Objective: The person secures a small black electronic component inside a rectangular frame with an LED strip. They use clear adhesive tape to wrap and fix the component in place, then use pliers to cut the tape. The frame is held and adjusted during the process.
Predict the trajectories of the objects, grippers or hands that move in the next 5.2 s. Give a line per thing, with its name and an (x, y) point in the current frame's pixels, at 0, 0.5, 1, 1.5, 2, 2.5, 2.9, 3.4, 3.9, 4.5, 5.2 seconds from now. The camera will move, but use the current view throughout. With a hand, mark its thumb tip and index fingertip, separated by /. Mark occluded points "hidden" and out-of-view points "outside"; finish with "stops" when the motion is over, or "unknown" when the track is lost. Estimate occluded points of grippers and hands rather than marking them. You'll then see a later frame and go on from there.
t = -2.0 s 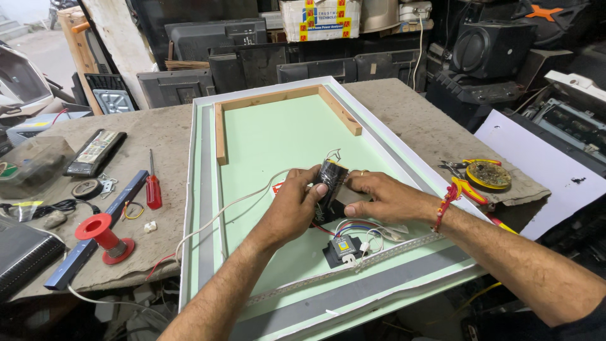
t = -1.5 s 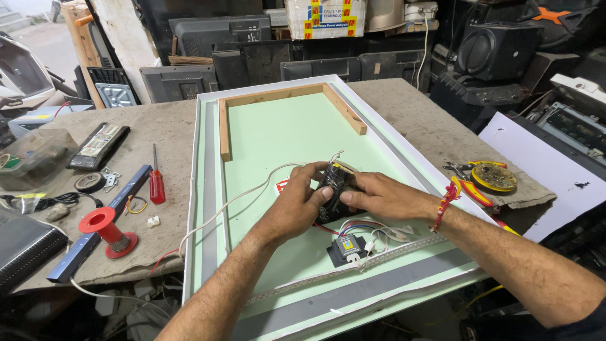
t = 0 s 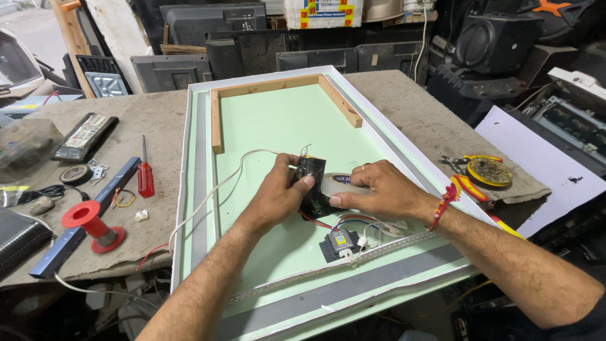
small black electronic component with wires: (310, 178) (309, 170) (308, 196) (313, 198) (310, 192) (309, 196) (318, 197) (314, 195) (325, 193) (330, 197) (327, 186)
roll of clear adhesive tape: (345, 187) (332, 203) (327, 195) (313, 165) (309, 157) (312, 155) (319, 152) (309, 151) (315, 148) (328, 161) (321, 158)
left hand: (310, 178)/(301, 165) (307, 181)/(302, 160) (313, 178)/(310, 181) (327, 198)/(329, 188) (311, 192)/(306, 170) (327, 219)/(308, 181) (331, 215)/(310, 171) (323, 210)/(306, 194) (331, 210)/(321, 183) (336, 217)/(314, 188) (336, 204)/(320, 159)
right hand: (337, 204)/(362, 207) (354, 248)/(325, 193) (338, 228)/(326, 200) (325, 205)/(310, 179) (318, 198)/(304, 171) (316, 198)/(309, 173) (316, 187)/(313, 167) (315, 188)/(309, 170) (317, 173)/(315, 170) (327, 164)/(329, 179) (349, 173)/(357, 174)

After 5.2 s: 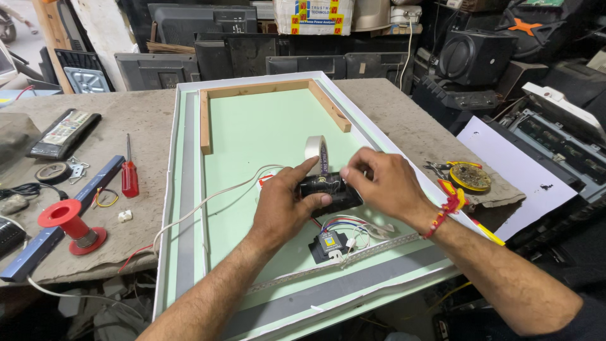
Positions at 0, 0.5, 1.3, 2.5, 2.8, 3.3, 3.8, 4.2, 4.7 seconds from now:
small black electronic component with wires: (322, 185) (321, 182) (322, 179) (299, 170) (302, 169) (294, 167) (314, 184) (303, 181) (310, 183)
roll of clear adhesive tape: (316, 154) (316, 154) (316, 154) (335, 174) (334, 176) (336, 184) (339, 194) (355, 203) (354, 195)
left hand: (331, 203)/(315, 158) (329, 194)/(311, 176) (331, 200)/(306, 166) (313, 181)/(292, 173) (317, 182)/(300, 173) (308, 177)/(293, 172) (320, 199)/(312, 183) (322, 194)/(307, 179) (328, 195)/(313, 180)
right hand: (344, 173)/(351, 174) (349, 205)/(347, 201) (327, 195)/(334, 183) (341, 193)/(338, 179) (345, 207)/(342, 182) (341, 202)/(350, 191) (335, 214)/(320, 185) (348, 222)/(331, 203) (361, 220)/(330, 179)

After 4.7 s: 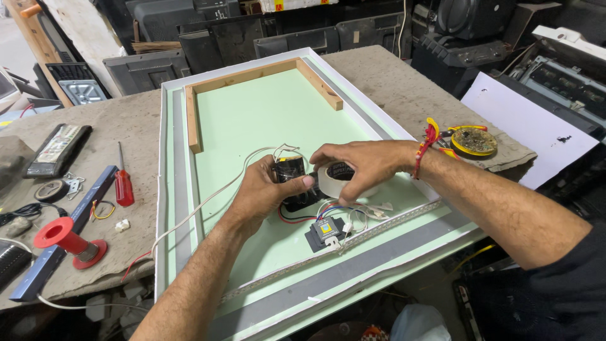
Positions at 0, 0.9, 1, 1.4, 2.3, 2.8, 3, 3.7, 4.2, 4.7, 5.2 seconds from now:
small black electronic component with wires: (291, 172) (297, 172) (300, 170) (308, 177) (320, 181) (312, 180) (310, 182) (297, 177) (299, 180) (279, 176) (266, 184)
roll of clear adhesive tape: (341, 179) (350, 177) (350, 177) (350, 177) (350, 177) (350, 177) (350, 177) (350, 177) (350, 177) (350, 177) (342, 161)
red and yellow soldering iron: (495, 192) (495, 192) (495, 192) (503, 199) (458, 120) (375, 124) (409, 111) outside (530, 205) hidden hidden
left hand: (311, 183)/(295, 169) (309, 175)/(306, 169) (312, 173)/(309, 167) (321, 175)/(316, 170) (327, 176)/(330, 168) (320, 173)/(321, 163) (317, 171)/(325, 170) (311, 170)/(303, 164) (303, 164)/(283, 156) (274, 162)/(251, 153) (261, 175)/(235, 159)
right hand: (348, 205)/(314, 165) (544, 208)/(504, 228) (574, 236)/(529, 251) (532, 198)/(496, 198) (477, 104)/(456, 126) (372, 111)/(375, 145) (409, 92)/(405, 124) outside (534, 198)/(518, 196) (427, 185)/(424, 171) (358, 192)/(345, 174)

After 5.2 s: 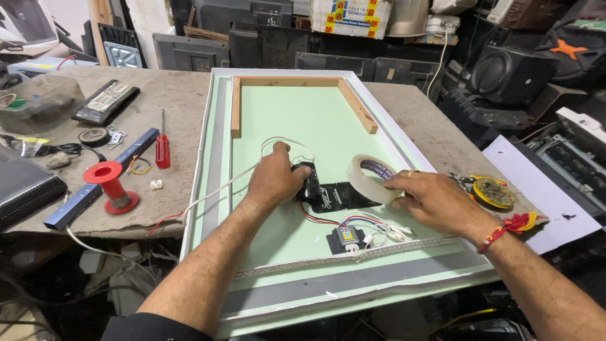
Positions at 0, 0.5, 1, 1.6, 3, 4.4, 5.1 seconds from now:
small black electronic component with wires: (307, 181) hidden hidden (361, 180) (321, 187) (332, 183) (360, 193)
roll of clear adhesive tape: (376, 179) (378, 181) (368, 166) (385, 170) (401, 205) (370, 217) (391, 228)
left hand: (306, 172)/(284, 153) (355, 184)/(361, 139) (380, 177)/(363, 128) (375, 153)/(372, 152) (334, 190)/(305, 185) (335, 202)/(322, 180) (347, 194)/(350, 184)
right hand: (393, 208)/(384, 189) (398, 214)/(388, 191) (398, 192)/(408, 161) (381, 206)/(389, 184) (418, 170)/(409, 168) (371, 176)/(365, 180) (374, 177)/(374, 188)

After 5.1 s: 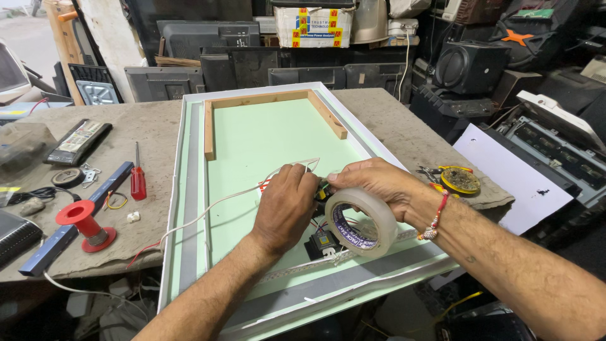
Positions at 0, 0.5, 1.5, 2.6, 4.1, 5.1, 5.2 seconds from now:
small black electronic component with wires: (322, 192) (323, 187) (324, 192) (322, 196) (279, 174) (276, 169) (276, 168)
roll of clear adhesive tape: (361, 223) (362, 219) (372, 218) (367, 222) (314, 189) (306, 181) (307, 181)
left hand: (310, 195)/(311, 185) (316, 202)/(320, 169) (314, 197)/(313, 186) (315, 202)/(312, 199) (277, 169)/(271, 161) (262, 154)/(270, 153) (263, 154)/(271, 152)
right hand: (333, 177)/(335, 187) (337, 174)/(339, 186) (338, 178)/(345, 188) (329, 201)/(343, 193) (316, 183)/(317, 207) (312, 183)/(321, 207) (313, 184)/(323, 207)

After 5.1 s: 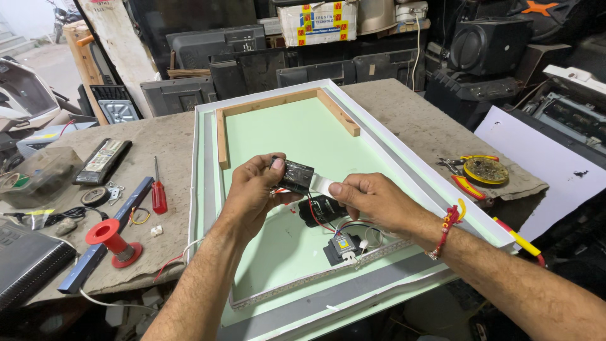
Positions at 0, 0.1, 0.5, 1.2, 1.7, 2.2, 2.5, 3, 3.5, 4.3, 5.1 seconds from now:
small black electronic component with wires: (294, 176) (295, 176) (315, 175) (335, 171) (339, 174) (350, 194) (346, 203) (343, 196) (340, 196) (313, 193) (300, 172)
roll of clear adhesive tape: (327, 188) (328, 187) (347, 189) (364, 164) (353, 168) (353, 165) (356, 159) (364, 139) (365, 141) (344, 169) (336, 191)
left hand: (279, 162)/(287, 161) (280, 163)/(288, 160) (311, 168)/(299, 164) (331, 175)/(325, 157) (325, 158)/(331, 169) (348, 184)/(348, 193) (354, 197)/(345, 202) (352, 197)/(335, 190) (351, 190)/(324, 178) (321, 184)/(315, 189) (299, 171)/(293, 162)
right hand: (334, 189)/(345, 213) (334, 190)/(347, 213) (340, 195)/(343, 197) (359, 194)/(360, 186) (355, 202)/(356, 180) (369, 200)/(339, 175) (368, 171)/(346, 150) (371, 137)/(357, 120) (377, 143)/(360, 129) (374, 151)/(349, 166) (355, 157)/(335, 186)

